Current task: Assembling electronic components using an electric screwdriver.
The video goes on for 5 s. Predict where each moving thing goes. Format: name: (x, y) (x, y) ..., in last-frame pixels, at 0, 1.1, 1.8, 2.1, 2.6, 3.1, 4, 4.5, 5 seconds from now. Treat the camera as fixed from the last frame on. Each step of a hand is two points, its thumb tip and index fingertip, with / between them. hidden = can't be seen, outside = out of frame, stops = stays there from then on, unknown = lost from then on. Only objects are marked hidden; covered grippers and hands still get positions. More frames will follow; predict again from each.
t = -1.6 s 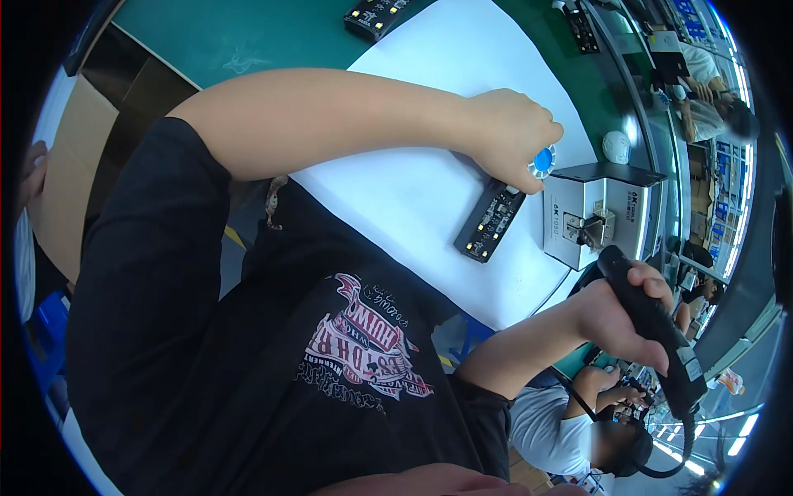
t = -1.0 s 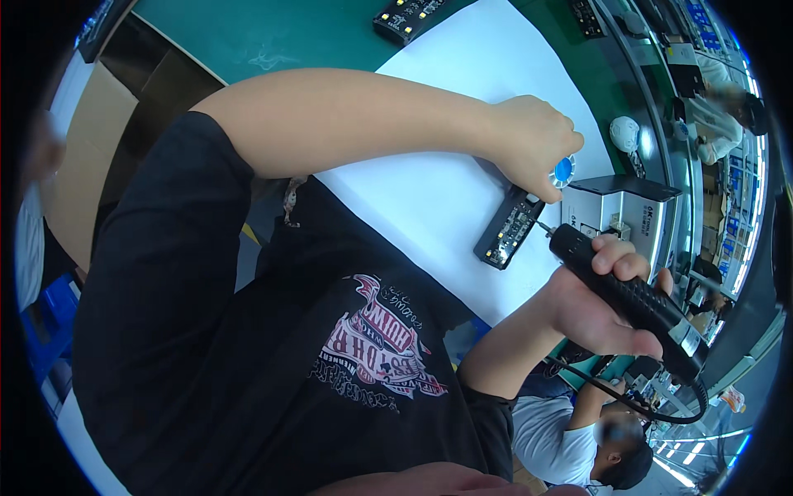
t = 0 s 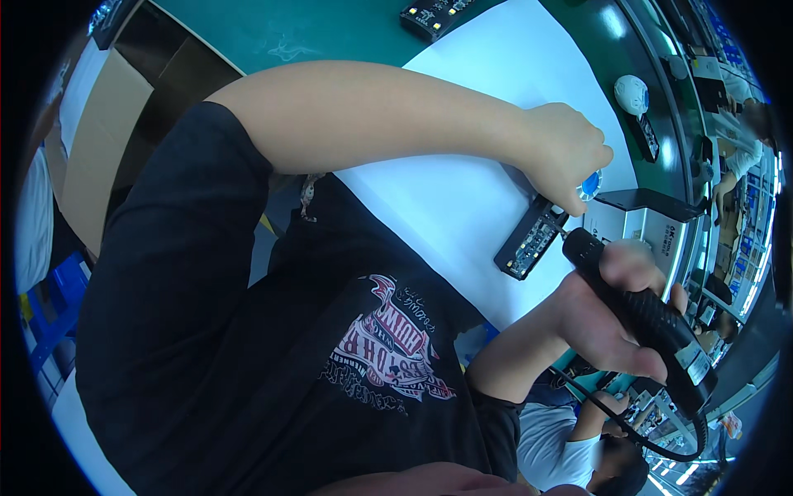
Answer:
black electric screwdriver: (642, 317) (669, 357) (615, 356) (613, 356) (664, 368) (651, 346) (617, 339) (601, 361) (607, 345)
black circuit housing with white and blue ball head: (554, 211) (551, 205) (558, 192) (559, 192) (560, 182) (561, 186) (560, 182) (580, 111) outside
black circuit housing with white and blue ball head: (436, 14) (436, 14) (436, 14) (436, 14) (436, 14) (436, 14) (436, 14) (436, 14) outside
left hand: (572, 204)/(580, 162) (575, 199)/(581, 156) (581, 185)/(581, 143) (585, 186)/(584, 143) (581, 176)/(578, 133) (581, 180)/(581, 136) (581, 175)/(580, 133) (605, 105)/(594, 62) outside
right hand: (651, 398)/(684, 288) (665, 406)/(699, 334) (621, 426)/(661, 329) (611, 424)/(657, 324) (663, 433)/(698, 352) (657, 418)/(690, 319) (619, 418)/(652, 317) (600, 386)/(618, 335) (606, 370)/(620, 313)

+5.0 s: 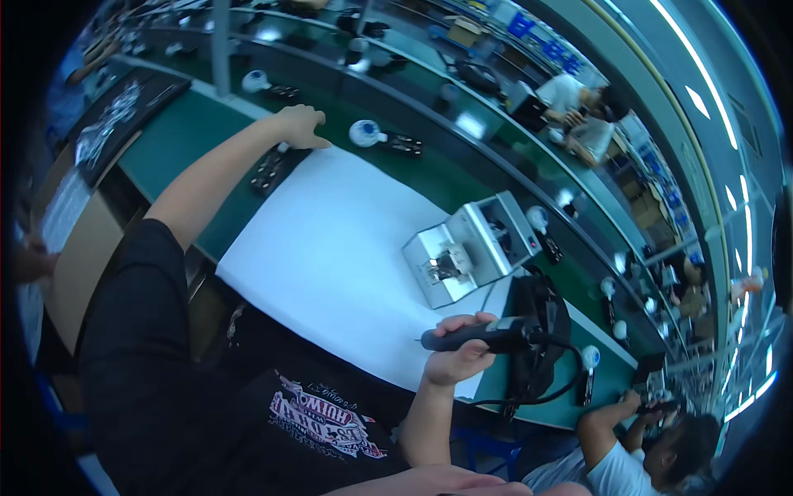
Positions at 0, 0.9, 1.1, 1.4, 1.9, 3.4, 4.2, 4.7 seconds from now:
black electric screwdriver: (477, 336) (495, 330) (529, 305) (512, 268) (471, 274) (449, 271) (457, 278) (450, 273)
black circuit housing with white and blue ball head: (284, 151) (361, 259) (378, 260) stops
left hand: (327, 148)/(325, 122) (395, 262)/(403, 232) (405, 261)/(400, 231) (403, 263)/(396, 234) stops
right hand: (478, 348)/(481, 311) (524, 338)/(513, 296) (556, 328)/(541, 265) (537, 278)/(527, 234) (509, 295)/(479, 236) (490, 303)/(448, 234) (508, 314)/(464, 239) (496, 306)/(455, 235)

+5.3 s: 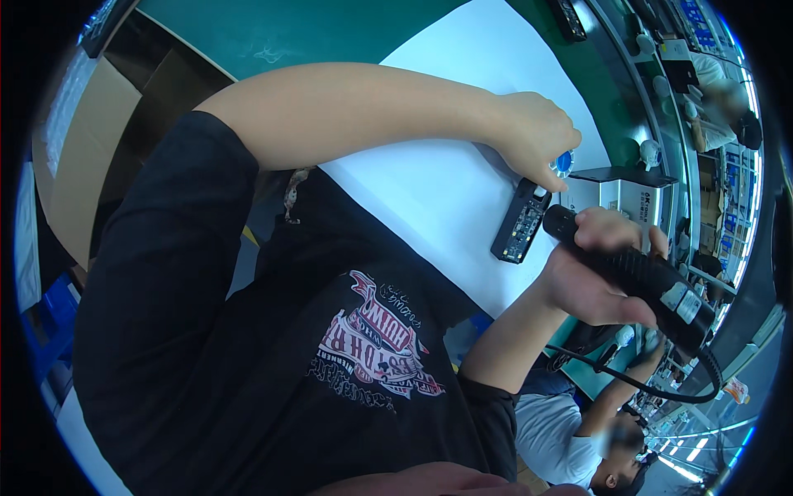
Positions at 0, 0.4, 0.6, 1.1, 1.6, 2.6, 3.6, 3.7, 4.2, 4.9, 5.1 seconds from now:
black electric screwdriver: (632, 278) (679, 323) (670, 296) (618, 321) (616, 314) (611, 323) (596, 348) (600, 341) (570, 328) (572, 325) (596, 334)
black circuit housing with white and blue ball head: (538, 191) (538, 192) (539, 189) (540, 184) (542, 182) (542, 176) (535, 185) (533, 164) outside outside outside
black circuit housing with white and blue ball head: hidden (648, 143) (648, 143) (648, 143) (648, 143) (648, 143) (648, 143) (648, 143) (648, 143) (652, 81) (548, 173)
left hand: (555, 188)/(550, 146) (555, 190)/(551, 148) (554, 185)/(551, 144) (556, 180)/(552, 138) (557, 180)/(555, 137) (558, 170)/(553, 129) (550, 173)/(554, 130) (550, 160)/(552, 117) outside (559, 29)/outside (549, 172)/(576, 105)
right hand: (645, 345)/(660, 231) (684, 369)/(704, 295) (686, 341)/(693, 274) (635, 376)/(650, 288) (630, 367)/(643, 286) (629, 381)/(647, 296) (605, 390)/(618, 330) (603, 384)/(615, 326) (578, 372)/(599, 328) (580, 346)/(598, 303) (597, 365)/(614, 308)

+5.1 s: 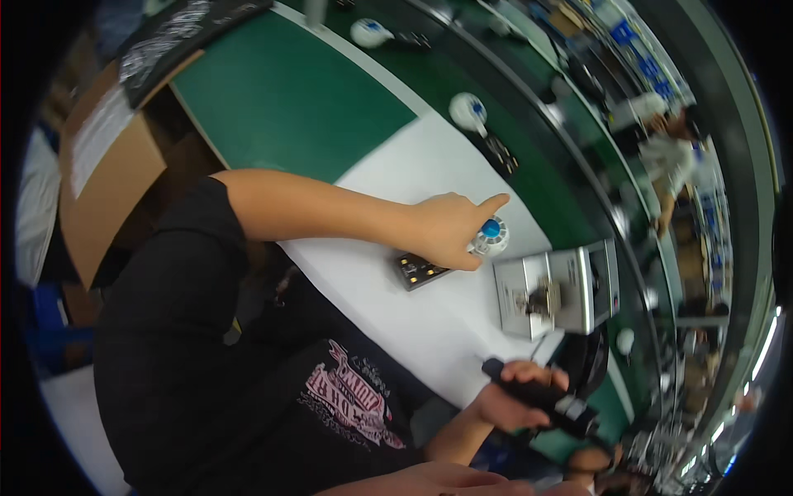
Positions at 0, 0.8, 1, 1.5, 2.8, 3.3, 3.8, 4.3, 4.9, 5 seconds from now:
black electric screwdriver: (543, 397) (602, 338) (566, 344) (552, 338) (545, 332) (537, 317) (602, 339) (546, 368) (541, 383) (539, 382)
black circuit housing with white and blue ball head: (456, 252) (451, 285) (450, 288) (450, 288) (448, 282) (448, 281) (451, 275) stops
left hand: (474, 256)/(497, 192) (477, 290)/(484, 248) (473, 293)/(482, 254) (473, 292)/(480, 255) (471, 283)/(481, 245) (472, 282)/(481, 245) (472, 276)/(475, 237) stops
right hand: (547, 426)/(561, 370) (621, 378)/(623, 306) (596, 395)/(592, 303) (584, 389)/(575, 302) (581, 387)/(568, 293) (576, 378)/(554, 286) (623, 374)/(626, 309) (571, 420)/(564, 331) (566, 434)/(563, 347) (563, 434)/(561, 347)

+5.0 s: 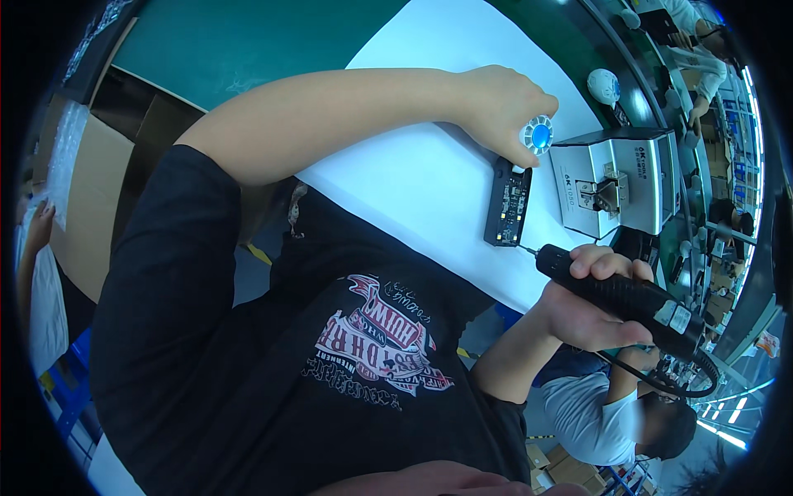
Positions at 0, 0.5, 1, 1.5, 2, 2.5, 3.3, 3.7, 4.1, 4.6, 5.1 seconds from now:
black electric screwdriver: (622, 298) (625, 280) (690, 239) (619, 310) (607, 309) (625, 291) (574, 279) stops
black circuit housing with white and blue ball head: (518, 169) (515, 167) (518, 166) (519, 167) (519, 169) (512, 159) outside outside stops
left hand: (529, 165)/(533, 120) (527, 158)/(535, 118) (529, 160)/(537, 119) (531, 163)/(539, 119) (531, 163)/(535, 122) (523, 149)/(533, 109) outside outside outside outside (634, 487)/(606, 448)
right hand: (642, 357)/(645, 260) (650, 342)/(646, 241) (716, 268)/(707, 202) (642, 372)/(660, 260) (629, 370)/(641, 258) (654, 315)/(646, 276) (604, 289)/(593, 263) (604, 281)/(590, 256) (609, 284)/(594, 259) (606, 284)/(593, 260) (603, 287)/(593, 261)

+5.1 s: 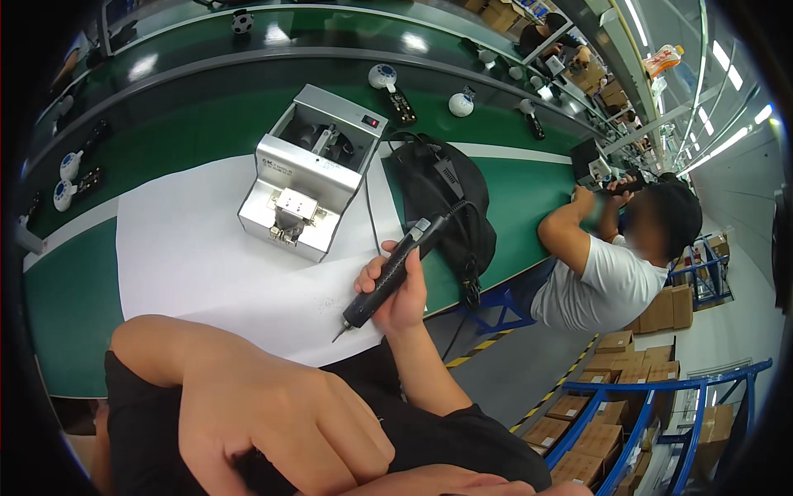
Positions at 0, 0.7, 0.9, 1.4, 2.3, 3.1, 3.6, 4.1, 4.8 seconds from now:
black electric screwdriver: (389, 275) (409, 283) (466, 279) (416, 234) (394, 235) (389, 223) stops
black circuit housing with white and blue ball head: (390, 92) (390, 92) (390, 92) (390, 92) (390, 92) (390, 92) (390, 92) (390, 92) (302, 112)
left hand: outside/(302, 495) outside/(249, 493) outside/(287, 467) (327, 481)/(331, 447) (290, 376)/(287, 345) (250, 250)/(245, 251) (192, 190)/(197, 201) (185, 178)/(179, 172) (149, 190)/(137, 193)
right hand: (420, 250)/(386, 245) (450, 245)/(414, 244) (512, 251)/(481, 252) (457, 236)/(415, 229) (394, 273)/(417, 248) (277, 311)/(282, 292) (176, 351)/(180, 339) (161, 354)/(162, 347) (167, 360)/(161, 358)

